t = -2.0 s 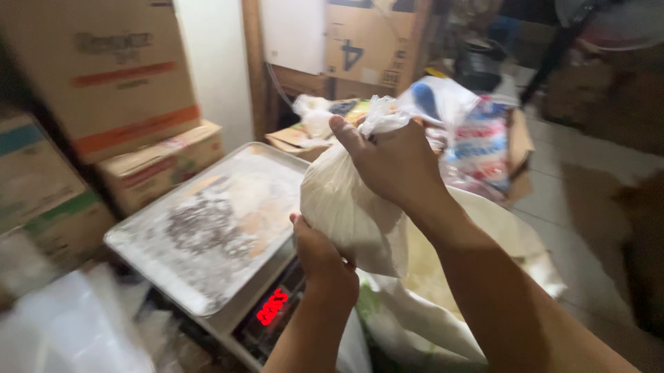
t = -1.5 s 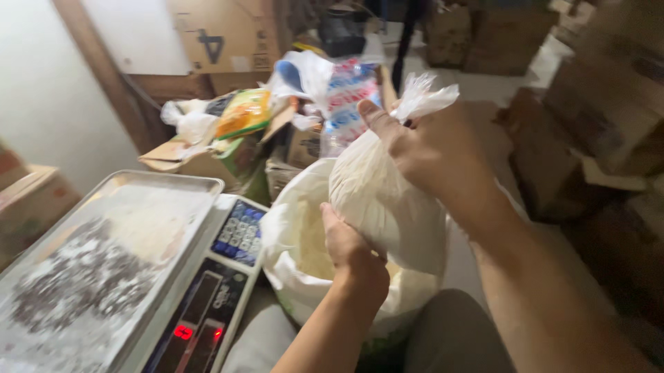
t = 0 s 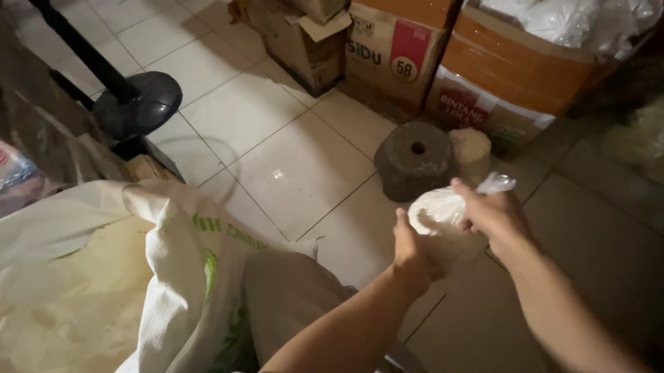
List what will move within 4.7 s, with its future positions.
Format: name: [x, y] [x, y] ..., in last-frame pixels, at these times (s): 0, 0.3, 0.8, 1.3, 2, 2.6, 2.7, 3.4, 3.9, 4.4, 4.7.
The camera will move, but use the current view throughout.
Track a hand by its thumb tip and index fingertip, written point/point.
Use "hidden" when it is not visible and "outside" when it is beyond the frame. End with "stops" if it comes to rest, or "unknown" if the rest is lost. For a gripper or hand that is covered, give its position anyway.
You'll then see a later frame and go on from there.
knotted plastic bag of flour: [448, 223] [471, 172] [452, 128] [450, 142] [446, 170] [446, 170] [446, 170] hidden hidden hidden hidden
left hand: [399, 209]/[435, 224] [427, 173]/[439, 181] [411, 157]/[433, 162] [406, 164]/[431, 168] [381, 149]/[395, 157] [251, 215]/[274, 236] [229, 253]/[238, 261] outside outside outside outside
right hand: [456, 184]/[463, 209] [499, 123]/[492, 137] [465, 113]/[457, 110] [454, 144]/[445, 142] [419, 143]/[421, 150] [294, 179]/[299, 184] [265, 191]/[273, 190] [6, 372]/[11, 341] outside outside outside

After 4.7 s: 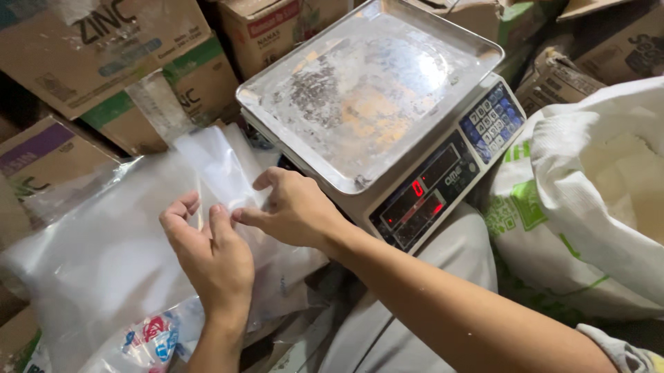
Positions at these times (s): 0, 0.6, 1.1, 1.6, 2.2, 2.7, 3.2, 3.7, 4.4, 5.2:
clear open-top plastic bag: [220, 171] [226, 178] [263, 178] [292, 193] [294, 214] [276, 196] [283, 195] [368, 175] [436, 148] [504, 143]
flat clear plastic bag: hidden [212, 157] [192, 220] [190, 197] [178, 234] [178, 234] hidden hidden hidden hidden
left hand: [215, 205]/[192, 196] [221, 186]/[228, 200] [147, 188]/[76, 197] [191, 186]/[187, 200] [324, 184]/[280, 190] [220, 179]/[241, 187] [206, 159]/[217, 167] [306, 146]/[315, 170] [377, 74]/[379, 93] [446, 118]/[464, 98]
right hand: [241, 219]/[264, 190] [231, 218]/[252, 216] [267, 184]/[281, 200] [296, 175]/[292, 211] [291, 214]/[300, 218] [326, 180]/[325, 184] [356, 174]/[319, 167] [515, 83]/[461, 56] [559, 120]/[534, 67] [568, 166]/[545, 150]

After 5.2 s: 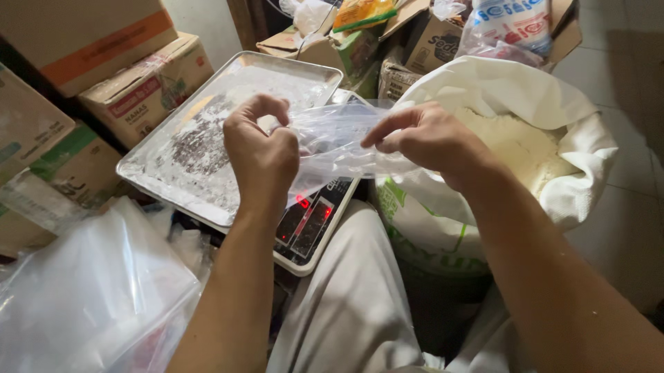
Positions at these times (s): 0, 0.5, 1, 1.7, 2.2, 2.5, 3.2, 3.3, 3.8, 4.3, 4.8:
clear open-top plastic bag: [332, 145] [372, 138] [380, 157] [397, 152] [394, 153] [399, 158] [444, 165] [454, 163] [470, 164] [467, 166] [439, 161]
translucent plastic scoop: hidden hidden hidden hidden [472, 95] [461, 107] hidden hidden hidden hidden hidden
left hand: [281, 138]/[287, 120] [360, 156]/[332, 96] [332, 153]/[340, 133] [358, 139]/[363, 126] [355, 137]/[363, 126] [356, 142]/[363, 126] [418, 139]/[401, 112] [428, 139]/[410, 113] [452, 147]/[433, 119] [445, 147]/[426, 119] [396, 142]/[386, 114]
right hand: [381, 148]/[366, 140] [399, 170]/[412, 92] [454, 117]/[458, 113] [440, 151]/[458, 150] [467, 134]/[451, 92] [459, 135]/[436, 109] [458, 142]/[464, 134] [460, 146]/[468, 138] [467, 171]/[459, 152] [469, 174]/[460, 169] [460, 176]/[456, 174]

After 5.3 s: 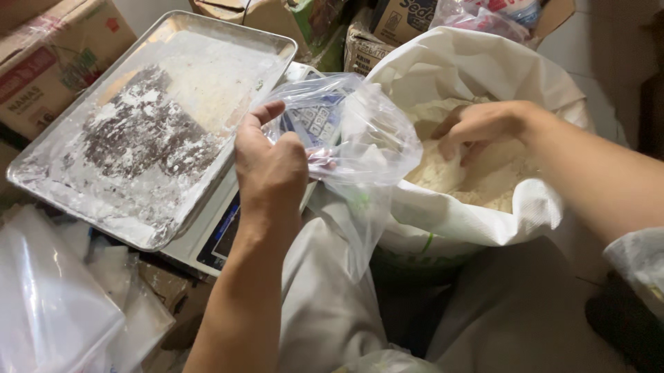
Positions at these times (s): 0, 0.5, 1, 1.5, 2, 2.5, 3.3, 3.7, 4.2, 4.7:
clear open-top plastic bag: [353, 155] [362, 152] [367, 158] [367, 159] [368, 159] [364, 158] [344, 124] [352, 135] [373, 140] [391, 146]
translucent plastic scoop: [436, 150] [438, 114] hidden hidden hidden hidden [436, 165] [447, 163] [502, 95] [503, 94]
left hand: [290, 145]/[281, 102] [300, 142]/[294, 100] [312, 140]/[304, 101] [315, 141]/[308, 106] [315, 140]/[308, 107] [310, 143]/[305, 106] [280, 122]/[273, 63] [311, 99]/[305, 59] [386, 63]/[386, 72] [450, 58]/[460, 65]
right hand: [446, 153]/[439, 152] [425, 151]/[455, 102] [414, 162]/[442, 115] [421, 161]/[441, 117] [422, 167]/[429, 129] [435, 171]/[419, 147] [460, 154]/[435, 141] [485, 148]/[471, 149] [557, 95]/[542, 98] [556, 76]/[547, 73]

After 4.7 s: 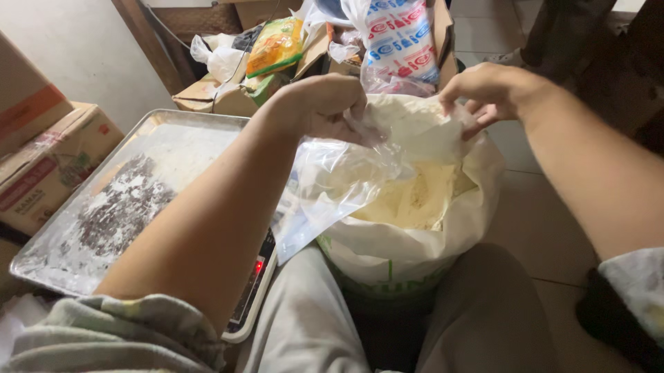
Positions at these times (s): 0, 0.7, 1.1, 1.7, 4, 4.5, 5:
clear open-top plastic bag: [332, 186] [337, 192] [327, 190] [293, 203] [116, 197] [110, 194] [121, 196]
translucent plastic scoop: [415, 130] [373, 126] [338, 98] [231, 118] [57, 120] [72, 94] [135, 112]
left hand: [357, 114]/[370, 116] [353, 140]/[363, 132] [330, 140]/[337, 111] [258, 162]/[262, 125] [22, 182]/outside outside [22, 151]/[13, 116]
right hand: [445, 111]/[445, 108] [351, 128]/[382, 65] [316, 136]/[332, 57] [251, 158]/[231, 82] [33, 117]/[84, 70] [94, 126]/[86, 34] [142, 86]/[208, 73]

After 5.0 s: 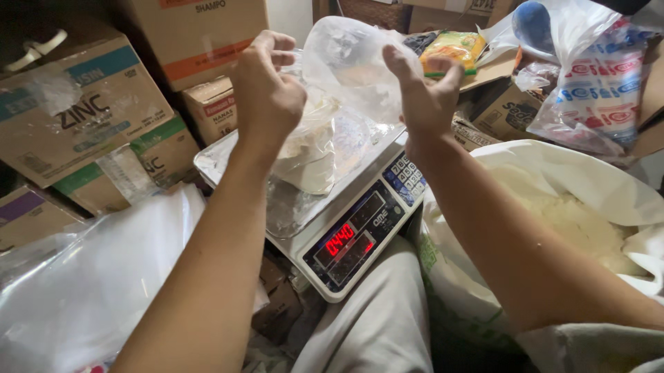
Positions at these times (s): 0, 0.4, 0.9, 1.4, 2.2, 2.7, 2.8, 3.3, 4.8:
clear open-top plastic bag: [306, 135] [295, 116] stops
translucent plastic scoop: [361, 70] [438, 99] [547, 191] [505, 177] [470, 186] [483, 210] [489, 217] [490, 216] [531, 233]
left hand: [282, 72]/[290, 43] [395, 106]/[409, 76] [473, 182]/[441, 152] [460, 189]/[420, 152] [459, 200]/[457, 178] [479, 217]/[471, 188] [481, 218]/[471, 187] [501, 223]/[470, 187] [463, 167]/[463, 187]
right hand: [391, 52]/[431, 58] [486, 82]/[483, 88] [548, 183]/[615, 161] [479, 198]/[546, 174] [471, 211]/[476, 173] [489, 236]/[481, 207] [494, 238]/[486, 224] [493, 233]/[497, 225] [575, 231]/[560, 229]

